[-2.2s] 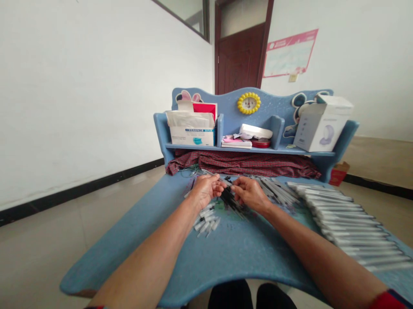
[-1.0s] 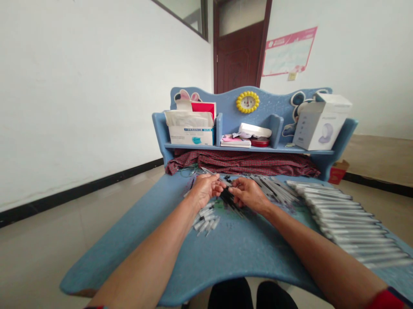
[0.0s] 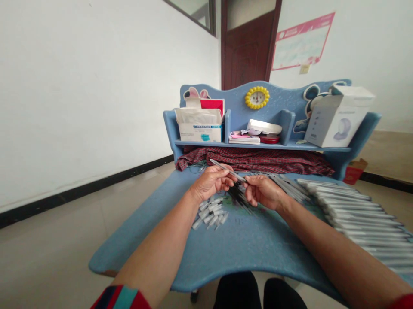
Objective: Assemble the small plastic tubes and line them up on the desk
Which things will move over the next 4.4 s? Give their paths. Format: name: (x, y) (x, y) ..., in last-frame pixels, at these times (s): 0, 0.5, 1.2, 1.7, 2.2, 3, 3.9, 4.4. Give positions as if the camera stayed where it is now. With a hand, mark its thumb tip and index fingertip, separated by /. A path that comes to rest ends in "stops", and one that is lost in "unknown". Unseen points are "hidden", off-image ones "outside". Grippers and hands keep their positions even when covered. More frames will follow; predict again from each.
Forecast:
translucent grey pen barrel: (228, 170) (227, 172) (233, 174) (232, 174) (223, 181) (225, 180) (226, 183) (226, 185)
clear pen cap: hidden hidden hidden hidden (207, 171) (209, 169) (215, 176) hidden
left hand: (229, 172)/(233, 171) (230, 174)/(232, 173) (214, 203)/(216, 201) (216, 192)/(218, 193) (209, 168)/(208, 165) (213, 165)/(211, 169) (215, 167)/(218, 173) (217, 173)/(221, 176)
right hand: (245, 178)/(245, 188) (243, 179)/(244, 189) (242, 183)/(246, 189) (241, 183)/(246, 190) (236, 190)/(242, 197) (236, 187)/(241, 195) (235, 189)/(236, 196) (234, 192)/(234, 195)

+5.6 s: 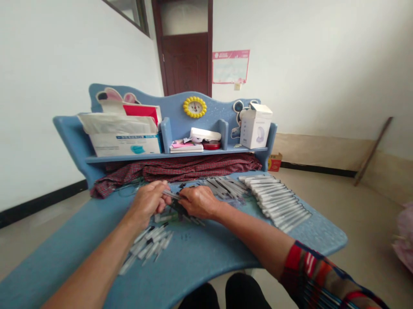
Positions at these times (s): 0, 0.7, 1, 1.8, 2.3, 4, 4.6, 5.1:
translucent grey pen barrel: (172, 195) (215, 197) (277, 201) (280, 200) (281, 198) (299, 231) hidden hidden
left hand: (169, 183)/(170, 190) (172, 184)/(171, 192) (174, 187)/(168, 200) (172, 193)/(168, 201) (173, 200)/(164, 210) (177, 206)/(168, 212) (176, 207)/(168, 213) (172, 209)/(165, 217)
right hand: (180, 201)/(183, 201) (231, 197)/(231, 200) (282, 204)/(280, 205) unknown

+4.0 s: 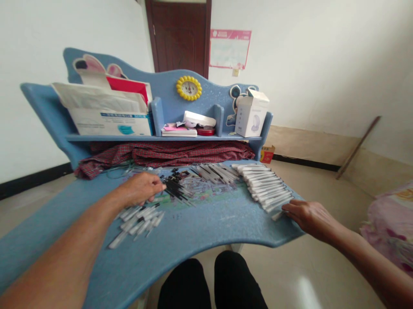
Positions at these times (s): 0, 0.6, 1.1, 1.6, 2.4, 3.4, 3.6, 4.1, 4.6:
translucent grey pen barrel: hidden hidden hidden hidden (185, 177) (157, 176) (160, 178) (154, 176) (137, 171)
thin black ink refill: hidden hidden hidden hidden hidden hidden hidden (204, 181) (188, 193)
left hand: (167, 189)/(157, 195) (166, 190)/(157, 195) (162, 192)/(154, 199) (155, 196)/(150, 202) (176, 197)/(174, 200) (165, 173)/(161, 184) (167, 175)/(163, 183) (160, 171)/(157, 181) (148, 167)/(146, 175)

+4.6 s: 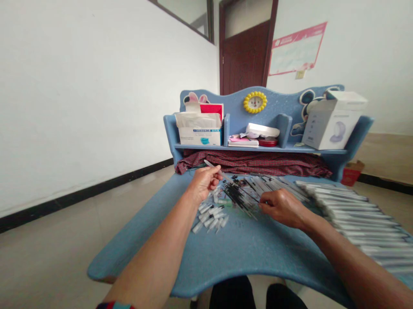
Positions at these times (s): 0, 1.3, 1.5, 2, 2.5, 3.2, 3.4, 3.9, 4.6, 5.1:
translucent grey pen barrel: (214, 169) (215, 172) (215, 171) (217, 172) (228, 172) (210, 160) (210, 162) (213, 164) (222, 172) (223, 174)
thin black ink refill: (252, 197) (252, 195) (251, 195) (248, 193) (250, 185) hidden hidden hidden hidden hidden
left hand: (222, 167)/(220, 174) (224, 171)/(222, 177) (225, 171)/(222, 176) (226, 171)/(224, 177) (232, 169)/(231, 174) (208, 157)/(210, 162) (209, 159)/(210, 164) (212, 161)/(213, 166) (226, 169)/(226, 175) (227, 171)/(227, 177)
right hand: (264, 204)/(267, 212) (263, 203)/(265, 211) (261, 203)/(264, 211) (261, 202)/(262, 210) (265, 184)/(265, 174) (247, 192)/(243, 193) (239, 188)/(238, 190) (241, 188)/(241, 190) (247, 185)/(243, 184) (246, 185)/(243, 186)

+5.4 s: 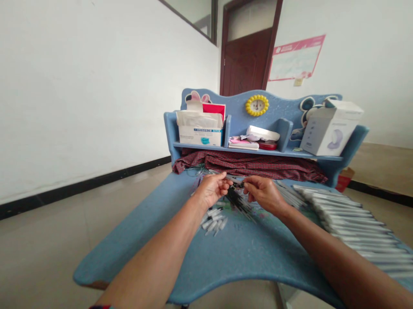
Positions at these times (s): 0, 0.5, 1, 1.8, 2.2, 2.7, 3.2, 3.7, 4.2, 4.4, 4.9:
translucent grey pen barrel: (224, 177) (230, 179) (230, 179) (231, 180) (231, 180) (232, 180) (232, 179) (233, 178) (233, 178) (234, 180) (239, 180)
left hand: (227, 174)/(228, 178) (230, 176)/(231, 180) (230, 177)/(232, 181) (232, 177)/(233, 182) (232, 178)/(233, 183) (234, 178)/(235, 183) (234, 178)/(237, 181) (235, 177)/(237, 177) (236, 179)/(238, 179) (239, 182)/(239, 183) (222, 205)/(225, 206)
right hand: (245, 186)/(243, 189) (246, 188)/(246, 195) (246, 189)/(247, 196) (245, 189)/(246, 196) (244, 191)/(246, 192) (247, 187)/(247, 197) (246, 188)/(250, 196) (251, 185)/(250, 195) (250, 184)/(250, 197) (244, 189)/(246, 196) (245, 189)/(249, 197)

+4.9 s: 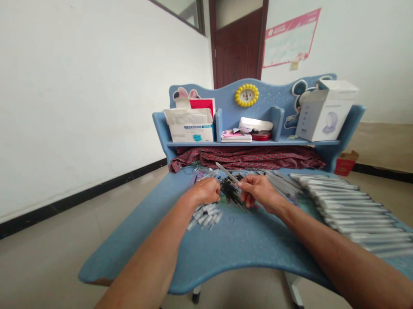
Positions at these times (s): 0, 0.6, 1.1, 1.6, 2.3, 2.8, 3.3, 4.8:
translucent grey pen barrel: (230, 175) (230, 178) (228, 183) (227, 183) (226, 184) (228, 184) (228, 183) (356, 185)
left hand: (216, 200)/(218, 201) (214, 177)/(212, 177) (212, 174)/(213, 173) (212, 174)/(209, 174) (214, 173)/(212, 174) (215, 175)/(214, 176) (217, 174)/(215, 175) (228, 176)/(228, 178)
right hand: (237, 183)/(242, 191) (239, 186)/(244, 193) (238, 191)/(242, 196) (238, 191)/(242, 197) (236, 191)/(237, 199) (239, 191)/(237, 196) (239, 189)/(239, 192) (362, 184)/(358, 194)

